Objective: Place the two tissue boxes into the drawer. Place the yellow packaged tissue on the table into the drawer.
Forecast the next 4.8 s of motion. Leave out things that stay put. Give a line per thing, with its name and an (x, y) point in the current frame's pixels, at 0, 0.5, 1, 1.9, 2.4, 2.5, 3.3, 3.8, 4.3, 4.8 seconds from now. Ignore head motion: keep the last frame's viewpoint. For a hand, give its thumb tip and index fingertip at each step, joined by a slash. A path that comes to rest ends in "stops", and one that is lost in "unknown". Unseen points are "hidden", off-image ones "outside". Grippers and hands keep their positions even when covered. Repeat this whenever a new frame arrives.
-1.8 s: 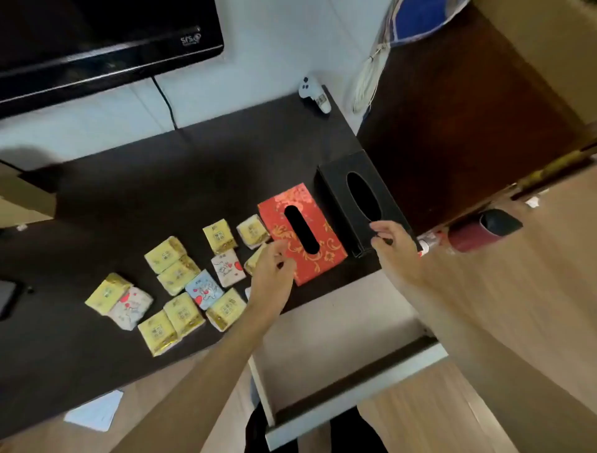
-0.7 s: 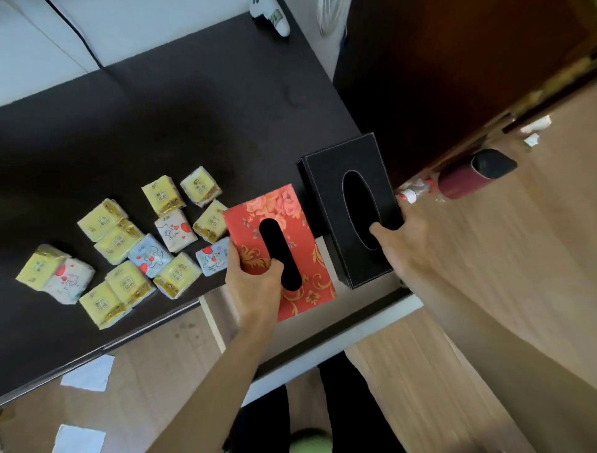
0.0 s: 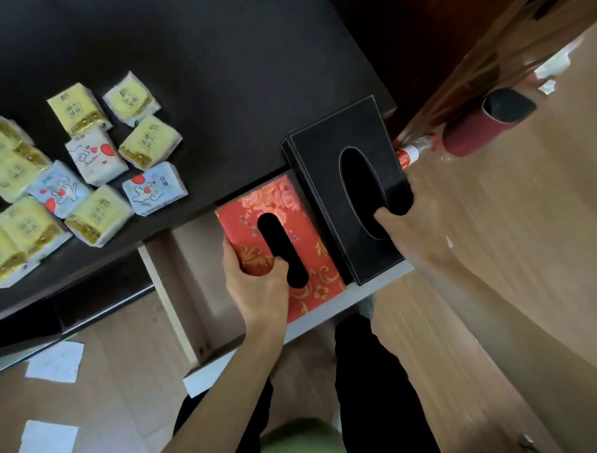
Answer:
red floral tissue box: (282, 249) (298, 269) (307, 273) (313, 273) (323, 278) (325, 282) (301, 308) stops
black leather tissue box: (353, 191) (363, 216) (362, 222) (368, 221) (372, 223) (373, 223) (360, 231) stops
yellow tissue pack: (99, 216) (99, 216) (99, 216) (99, 216) (99, 216) (99, 216) (99, 216) (99, 216) (116, 222) (121, 224)
yellow tissue pack: (150, 143) (150, 143) (150, 143) (150, 143) (150, 143) (150, 143) (150, 143) (150, 143) (144, 153) (157, 113)
left hand: (280, 256)/(239, 226) (297, 275)/(255, 248) (304, 271)/(257, 244) (300, 231)/(294, 223) (308, 230)/(300, 230) (306, 234)/(301, 234) (114, 269)/(123, 254) (105, 244)/(94, 221) (127, 246)/(105, 228) (142, 243)/(109, 234)
right hand: (379, 210)/(382, 183) (393, 235)/(394, 203) (386, 241)/(400, 198) (379, 214)/(363, 175) (385, 215)/(368, 176) (380, 217)/(369, 177) (198, 216)/(182, 221) (168, 201)/(141, 180) (128, 175)/(154, 174) (148, 156)/(162, 117)

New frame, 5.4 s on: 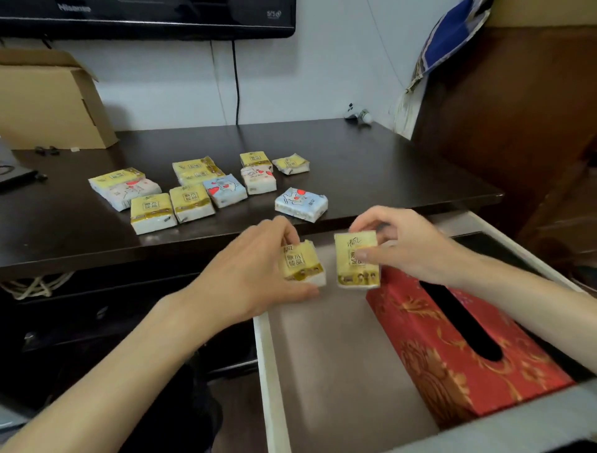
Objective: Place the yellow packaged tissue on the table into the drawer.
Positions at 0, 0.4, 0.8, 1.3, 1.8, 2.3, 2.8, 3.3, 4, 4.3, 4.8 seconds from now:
yellow tissue pack: (303, 263) (317, 296) (308, 298) (308, 289) (311, 288) (305, 286) stops
yellow tissue pack: (357, 259) (344, 276) (348, 289) (336, 285) (336, 284) (338, 279) stops
yellow tissue pack: (153, 212) (153, 212) (153, 212) (153, 212) (153, 212) (153, 212) (174, 215) (163, 233) (315, 291) (336, 315) (330, 328)
yellow tissue pack: (191, 202) (191, 202) (191, 202) (191, 202) (191, 202) (191, 202) (196, 203) (198, 219) (362, 292) (363, 310) (362, 322)
left hand: (320, 293)/(299, 249) (328, 309)/(309, 274) (314, 323)/(300, 278) (310, 309)/(299, 279) (316, 310)/(301, 279) (250, 216)/(245, 223) (172, 223)/(158, 196) (154, 244)/(138, 208) (320, 321)/(300, 276) (351, 339)/(325, 294) (341, 357)/(326, 305)
right hand: (355, 257)/(352, 236) (338, 267)/(339, 256) (349, 305)/(331, 261) (343, 303)/(334, 279) (340, 307)/(334, 278) (336, 188)/(328, 215) (206, 203)/(192, 182) (198, 236)/(193, 216) (357, 327)/(342, 267) (363, 345)/(353, 297) (365, 351)/(349, 303)

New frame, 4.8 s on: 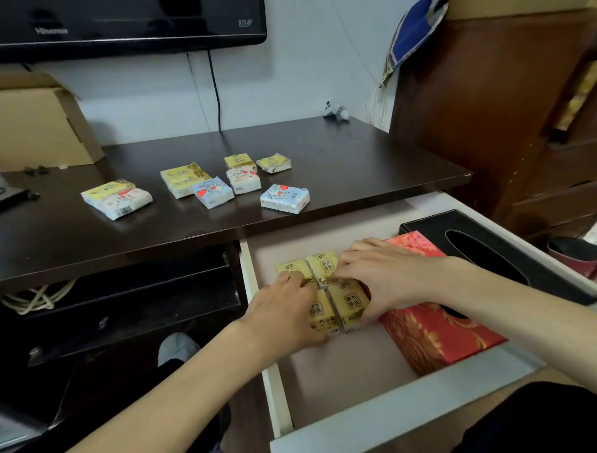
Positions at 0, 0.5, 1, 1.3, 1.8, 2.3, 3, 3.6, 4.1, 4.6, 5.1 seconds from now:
yellow tissue pack: (322, 311) (322, 309) (310, 302) stops
yellow tissue pack: (107, 191) (107, 191) (107, 191) (107, 191) (120, 186) (105, 178) (126, 232) (132, 235) (137, 231) (291, 296) (348, 359)
yellow tissue pack: (188, 183) (188, 183) (188, 183) (188, 183) (188, 181) (182, 167) (175, 219) (176, 216) (182, 217) (350, 280) (381, 341)
left hand: (332, 333)/(315, 289) (328, 328)/(314, 293) (290, 259)/(280, 252) (175, 203)/(176, 206) (106, 183)/(110, 180) (104, 186)/(84, 168) (108, 244)/(98, 201) (125, 232)/(98, 228) (128, 243)/(111, 228) (292, 331)/(285, 271) (353, 382)/(343, 331)
right hand: (353, 325)/(337, 285) (353, 319)/(331, 286) (323, 245)/(319, 246) (237, 187)/(231, 189) (172, 185)/(197, 169) (176, 183)/(174, 142) (156, 227)/(162, 192) (161, 227)/(164, 214) (179, 230)/(165, 211) (345, 310)/(317, 251) (382, 364)/(355, 314)

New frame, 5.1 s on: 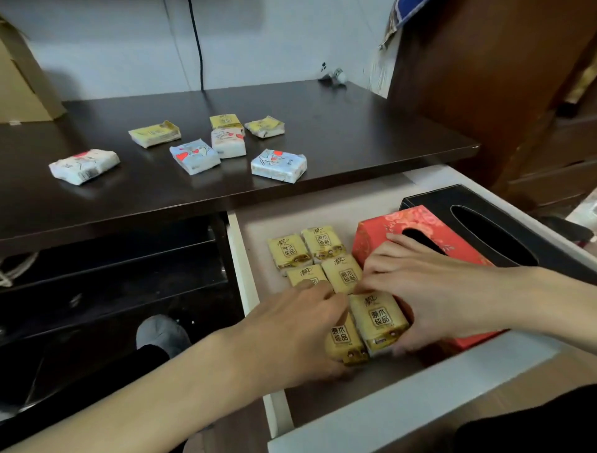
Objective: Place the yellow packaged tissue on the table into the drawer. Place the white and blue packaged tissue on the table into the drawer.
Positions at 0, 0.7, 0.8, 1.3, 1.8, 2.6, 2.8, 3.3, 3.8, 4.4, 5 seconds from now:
yellow tissue pack: (289, 251) (289, 251) (289, 251) (289, 251) (295, 252) (301, 259) (301, 259) (301, 259) (301, 259) (301, 259) hidden
yellow tissue pack: (306, 276) (306, 276) (306, 276) (325, 289) (318, 292) stops
yellow tissue pack: (155, 134) (155, 134) (155, 134) (155, 134) (155, 134) (155, 134) (158, 132) (165, 129) (160, 130) (173, 94) (298, 235)
yellow tissue pack: (225, 121) (225, 121) (225, 121) (225, 121) (225, 121) (225, 121) (225, 121) (211, 120) (206, 123) (218, 73) (343, 206)
left hand: (355, 367)/(344, 312) (364, 370)/(347, 313) (367, 365)/(345, 310) (344, 329)/(321, 298) (310, 267)/(285, 265) (236, 158)/(239, 168) (172, 119)/(178, 124) (167, 141)/(158, 130) (145, 120)/(153, 114) (182, 122)/(173, 73) (307, 259)/(304, 218)
right hand: (386, 347)/(355, 293) (377, 340)/(359, 295) (372, 332)/(362, 292) (358, 283)/(359, 288) (345, 237)/(334, 244) (322, 148)/(301, 152) (269, 106)/(253, 109) (223, 122)/(221, 126) (207, 132)/(203, 112) (221, 98)/(222, 53) (349, 233)/(338, 186)

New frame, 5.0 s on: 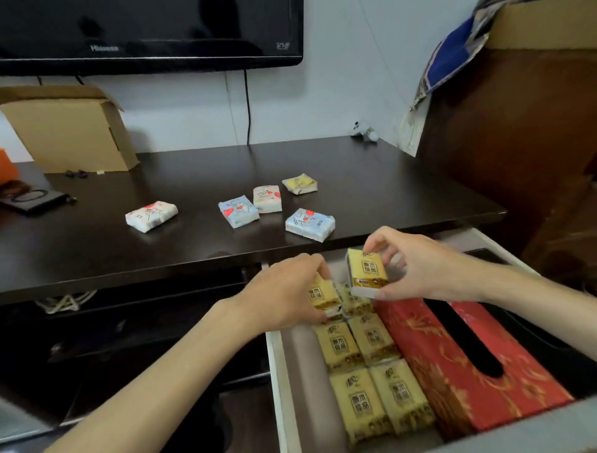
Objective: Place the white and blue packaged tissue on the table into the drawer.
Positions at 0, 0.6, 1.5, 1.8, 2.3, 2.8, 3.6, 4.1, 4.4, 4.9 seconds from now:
yellow tissue pack: (367, 271) (356, 291) stops
yellow tissue pack: (299, 184) (299, 184) (299, 184) (300, 182) (311, 193) (358, 210) (374, 332) (372, 339) stops
blue cartoon tissue pack: (239, 211) (239, 211) (239, 211) (243, 208) (238, 212) (308, 264) (349, 347) (347, 347) (338, 344) (338, 344)
blue cartoon tissue pack: (310, 224) (310, 224) (310, 224) (310, 224) (310, 224) (310, 224) (310, 224) (310, 224) (310, 224) (293, 226)
left hand: (330, 318)/(330, 278) (327, 321)/(330, 269) (293, 236)/(297, 234) (252, 219)/(238, 194) (248, 225)/(231, 194) (327, 287)/(312, 234) (364, 364)/(348, 321) (360, 369)/(344, 319) (344, 329)/(327, 282) (205, 210)/(192, 193)
right hand: (371, 298)/(362, 252) (367, 312)/(348, 266) (352, 222)/(345, 221) (318, 187)/(307, 182) (317, 198)/(322, 199) (364, 215)/(378, 222) (387, 347)/(395, 348) (382, 357)/(389, 356) (362, 279)/(364, 290) (292, 237)/(294, 207)

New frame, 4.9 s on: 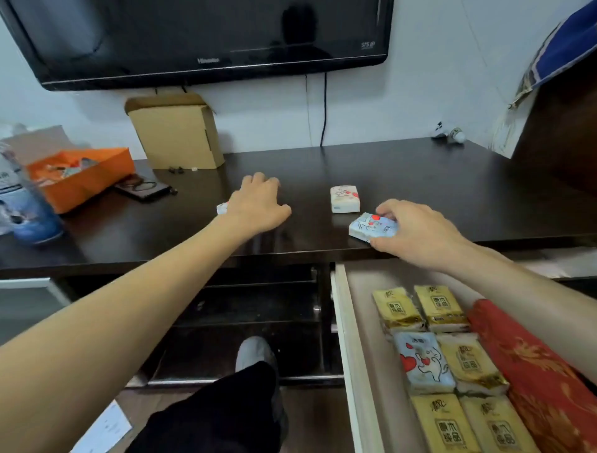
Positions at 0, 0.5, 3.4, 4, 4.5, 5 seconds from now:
blue cartoon tissue pack: (373, 227) (389, 203) (421, 215) (421, 215) (423, 216) (450, 299)
white cartoon tissue pack: (224, 208) (281, 212) (463, 441) (453, 432) stops
white cartoon tissue pack: (344, 199) (344, 199) (515, 438) stops
left hand: (287, 206)/(276, 189) (274, 220)/(277, 212) outside/(461, 405) (426, 309)/(412, 297) (399, 311)/(392, 292) (401, 310)/(397, 293)
right hand: (373, 239)/(375, 208) (398, 218)/(385, 185) outside/(505, 421) (462, 273)/(451, 262) (419, 226)/(427, 202) (445, 320)/(433, 272)

